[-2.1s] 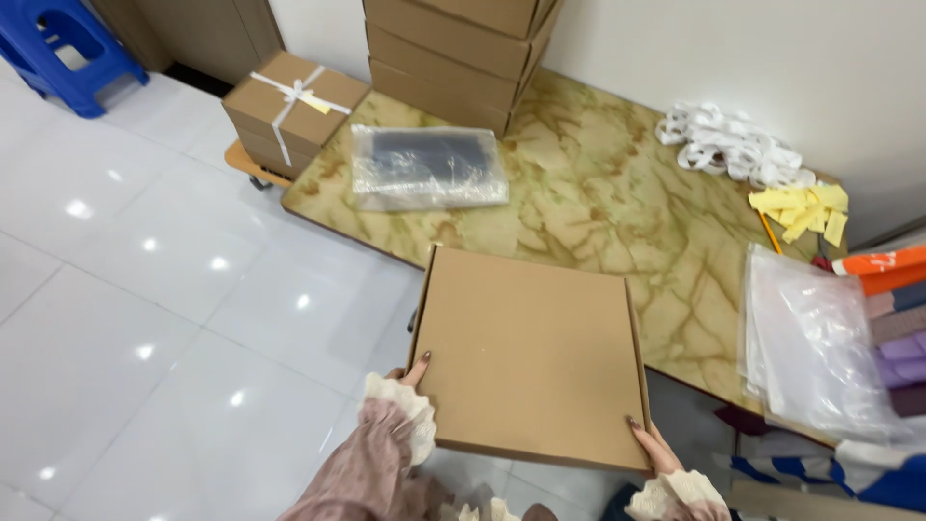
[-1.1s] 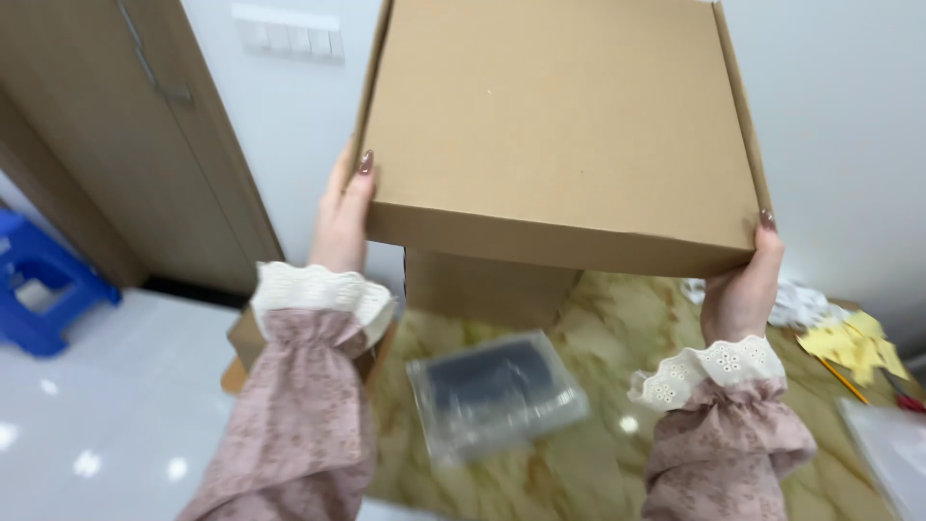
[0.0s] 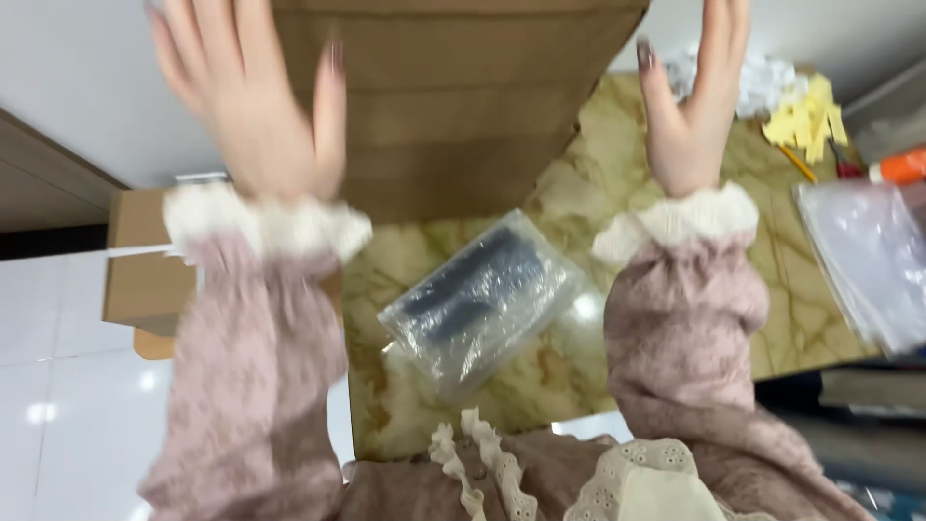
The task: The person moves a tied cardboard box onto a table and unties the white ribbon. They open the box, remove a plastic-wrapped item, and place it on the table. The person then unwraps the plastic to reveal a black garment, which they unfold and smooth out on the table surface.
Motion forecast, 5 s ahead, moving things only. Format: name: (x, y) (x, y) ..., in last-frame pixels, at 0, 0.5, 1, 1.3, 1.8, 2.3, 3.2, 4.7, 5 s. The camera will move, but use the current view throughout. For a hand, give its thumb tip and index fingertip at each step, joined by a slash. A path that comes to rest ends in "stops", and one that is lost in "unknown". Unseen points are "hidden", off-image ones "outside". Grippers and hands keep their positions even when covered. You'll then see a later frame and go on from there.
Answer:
clear plastic zip bag: (480, 301) (491, 304) (553, 297) (584, 266) (611, 264) (610, 258) (601, 268) (615, 264) (614, 266)
black garment: (472, 287) (476, 288) (539, 287) (573, 265) (605, 277) (616, 273) (562, 263) (592, 264) (592, 264)
left hand: (336, 51)/outside (427, 306)/(416, 296) (514, 321)/(502, 317) (577, 310)/(562, 310) (594, 308)/(586, 314) (636, 306)/(627, 290) (575, 315)/(572, 302) (725, 307)/(709, 307) (718, 307)/(705, 310)
right hand: (648, 54)/outside (535, 333)/(541, 338) (573, 314)/(595, 310) (631, 294)/(655, 272) (661, 360)/(654, 302) (683, 283)/(674, 280) (713, 299)/(707, 289) (729, 288)/(719, 277) (731, 290)/(721, 280)

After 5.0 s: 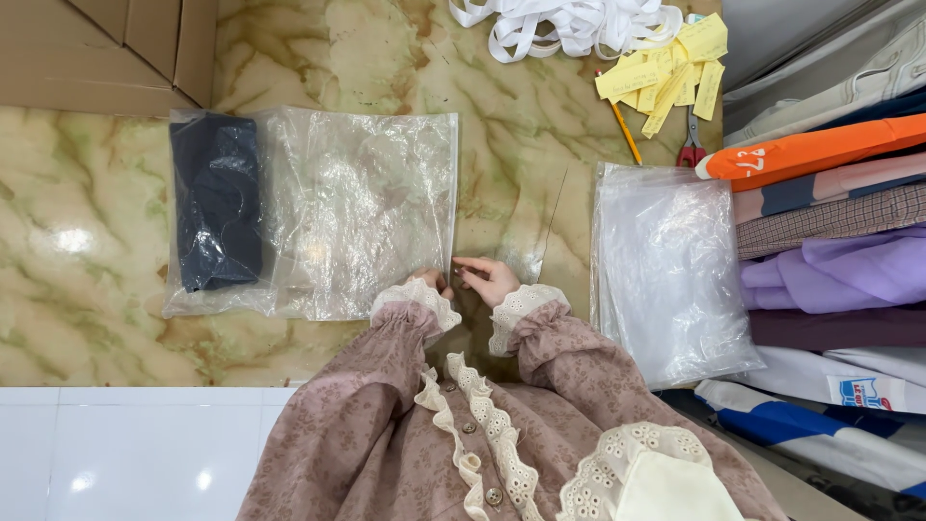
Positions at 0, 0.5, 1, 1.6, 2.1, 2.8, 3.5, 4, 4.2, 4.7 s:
clear plastic zip bag: (315, 214) (318, 215) (318, 215) (313, 211) (320, 215) (322, 230) (325, 226) (327, 227) (339, 225) (346, 224)
left hand: (451, 290)/(442, 290) (446, 300)/(440, 296) (431, 293)/(451, 325) (431, 303)/(435, 317) (409, 313)/(410, 330) (380, 360)/(379, 369) (443, 281)/(426, 278) (440, 279)/(426, 272) (441, 267)/(429, 260) (421, 289)/(416, 290)
right hand: (462, 274)/(455, 259) (451, 291)/(455, 298) (434, 299)/(441, 311) (431, 293)/(438, 310) (457, 208)/(462, 223) (471, 169)/(471, 184) (464, 248)/(465, 241) (444, 248)/(444, 247) (425, 245)/(426, 250) (379, 256)/(348, 245)

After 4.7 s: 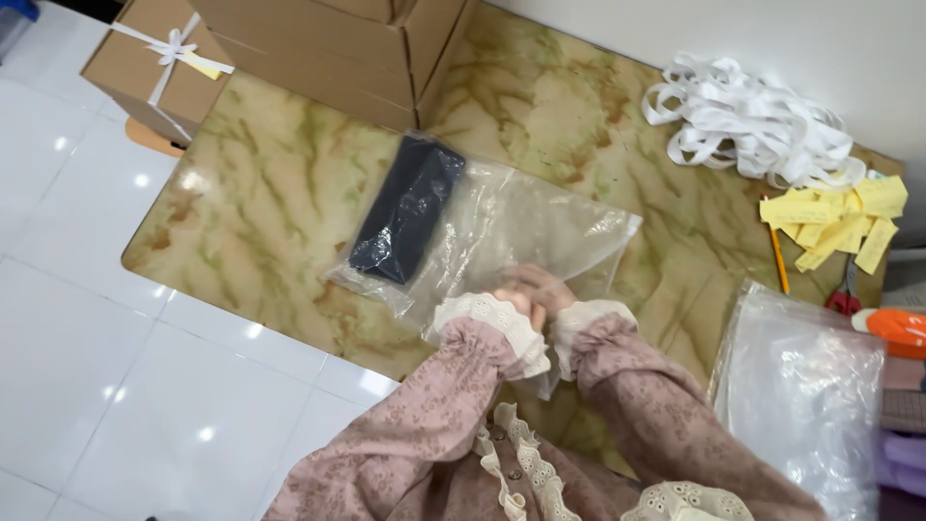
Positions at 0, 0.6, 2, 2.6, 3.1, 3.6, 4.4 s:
clear plastic zip bag: (489, 260) (489, 262) (493, 279) (471, 275) (471, 271) (508, 283) (495, 278)
black garment: (407, 210) (401, 209) (474, 265) (516, 290) (581, 325) (634, 358) (753, 364)
left hand: (523, 340)/(519, 339) (453, 248)/(453, 263) (378, 260)/(366, 238) (452, 280)/(431, 242) (459, 277)/(437, 238) (537, 293)/(522, 254) (529, 286)/(516, 242)
right hand: (529, 302)/(503, 283) (421, 259)/(395, 219) (459, 297)/(476, 247) (505, 311)/(546, 277) (571, 332)/(604, 325) (627, 364)/(655, 355) (738, 363)/(764, 348)

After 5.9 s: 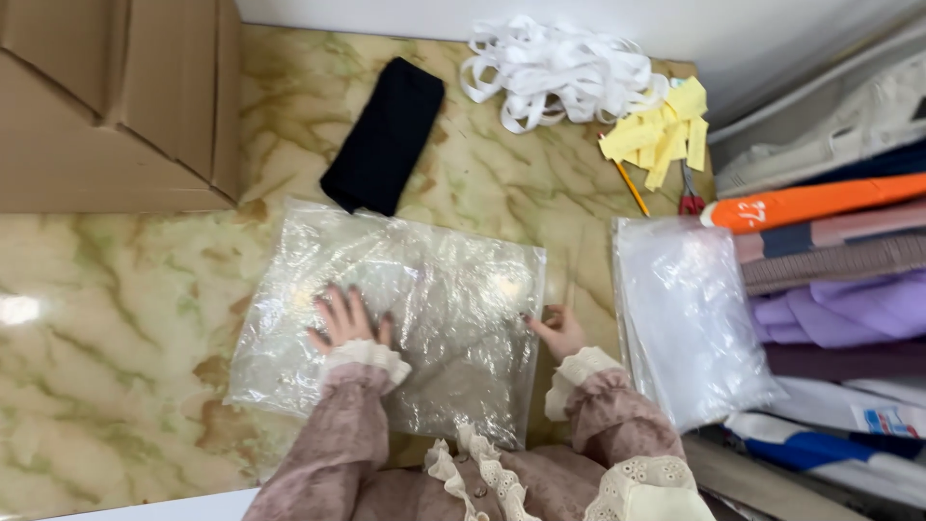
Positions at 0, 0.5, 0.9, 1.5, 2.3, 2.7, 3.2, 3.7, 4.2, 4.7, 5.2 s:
clear plastic zip bag: (394, 321) (398, 322) (500, 311) (421, 327) (449, 312) (621, 294) (681, 297) (697, 304) (691, 306) stops
left hand: (389, 320)/(351, 288) (346, 338)/(299, 316) (396, 362)/(367, 325) (340, 348)/(339, 331) (410, 360)/(402, 365) (547, 343)/(550, 341) (635, 353)/(628, 358) (577, 329)/(572, 330) (431, 292)/(427, 291) (405, 222)/(370, 182) (372, 172)/(370, 147)
right hand: (523, 321)/(545, 308) (516, 317)/(525, 319) (609, 271)/(614, 271) (391, 304)/(384, 291) (491, 316)/(498, 312) (675, 310)/(682, 307) (679, 322)/(715, 295) (648, 273)/(699, 249) (619, 257)/(654, 225) (428, 268)/(442, 223) (433, 261)/(446, 222)

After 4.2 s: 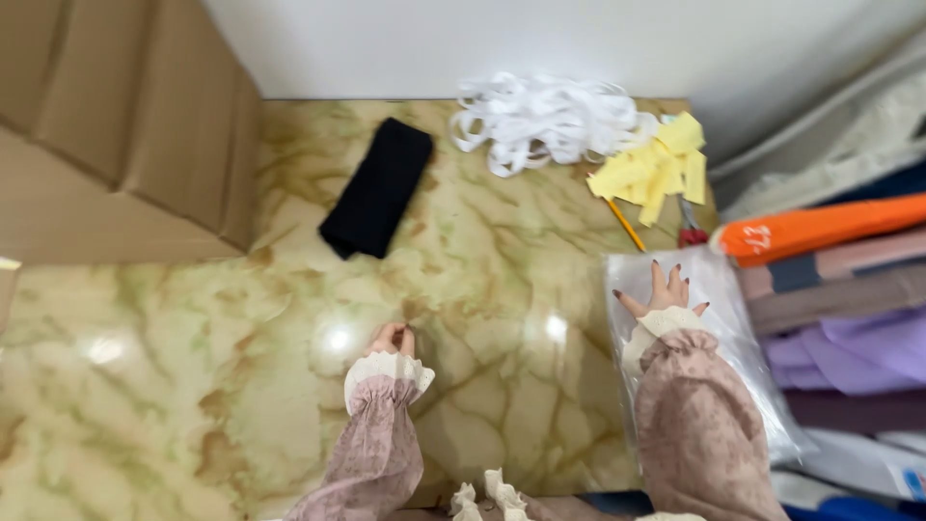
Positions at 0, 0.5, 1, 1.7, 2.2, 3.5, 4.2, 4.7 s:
clear plastic zip bag: (694, 347) (651, 337) stops
black garment: (378, 188) (374, 184) (386, 184) (431, 323) (434, 323) (396, 327) (408, 326) (397, 325)
left hand: (411, 332)/(409, 330) (393, 265)/(359, 229) (370, 219)/(366, 197) (387, 368)/(381, 358) (434, 371)/(406, 319) (266, 396)/(245, 383) (256, 381)/(258, 359) (282, 402)/(233, 382)
right hand: (615, 295)/(652, 262) (419, 309)/(431, 265) (421, 302)/(433, 264) (449, 342)/(461, 303) (473, 345)/(489, 308) (453, 349)/(457, 308) (476, 332)/(481, 294) (429, 329)/(439, 291)

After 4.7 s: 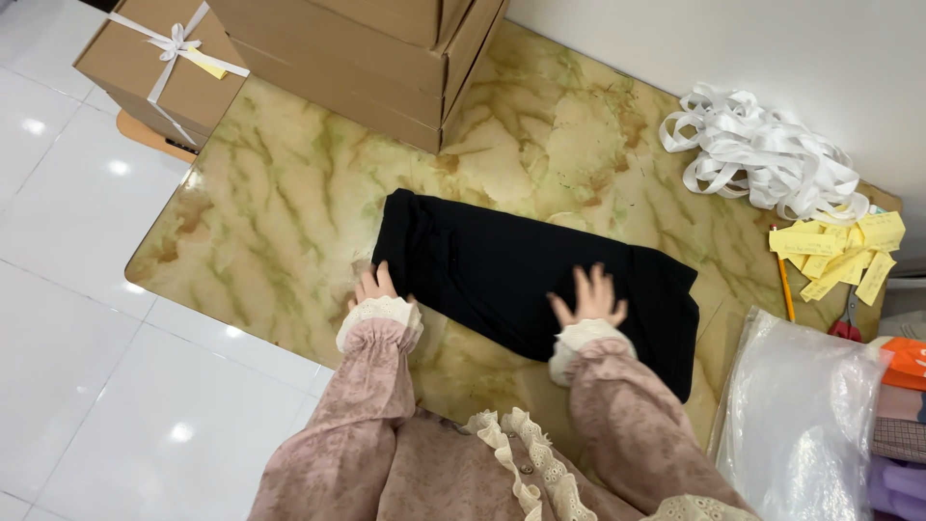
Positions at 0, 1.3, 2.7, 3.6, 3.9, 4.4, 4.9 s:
black garment: (532, 282) (481, 266) (475, 279) stops
left hand: (414, 300)/(382, 263) (278, 238)/(241, 226) (324, 346)/(312, 344) (346, 356)/(333, 359) (346, 350)/(329, 352) (340, 338)/(323, 331) (359, 337)/(348, 331)
right hand: (553, 299)/(577, 270) (511, 290)/(535, 258) (409, 379)/(389, 347) (393, 351)/(391, 353) (392, 346)/(390, 349) (395, 346)/(392, 346) (391, 346)/(388, 342)

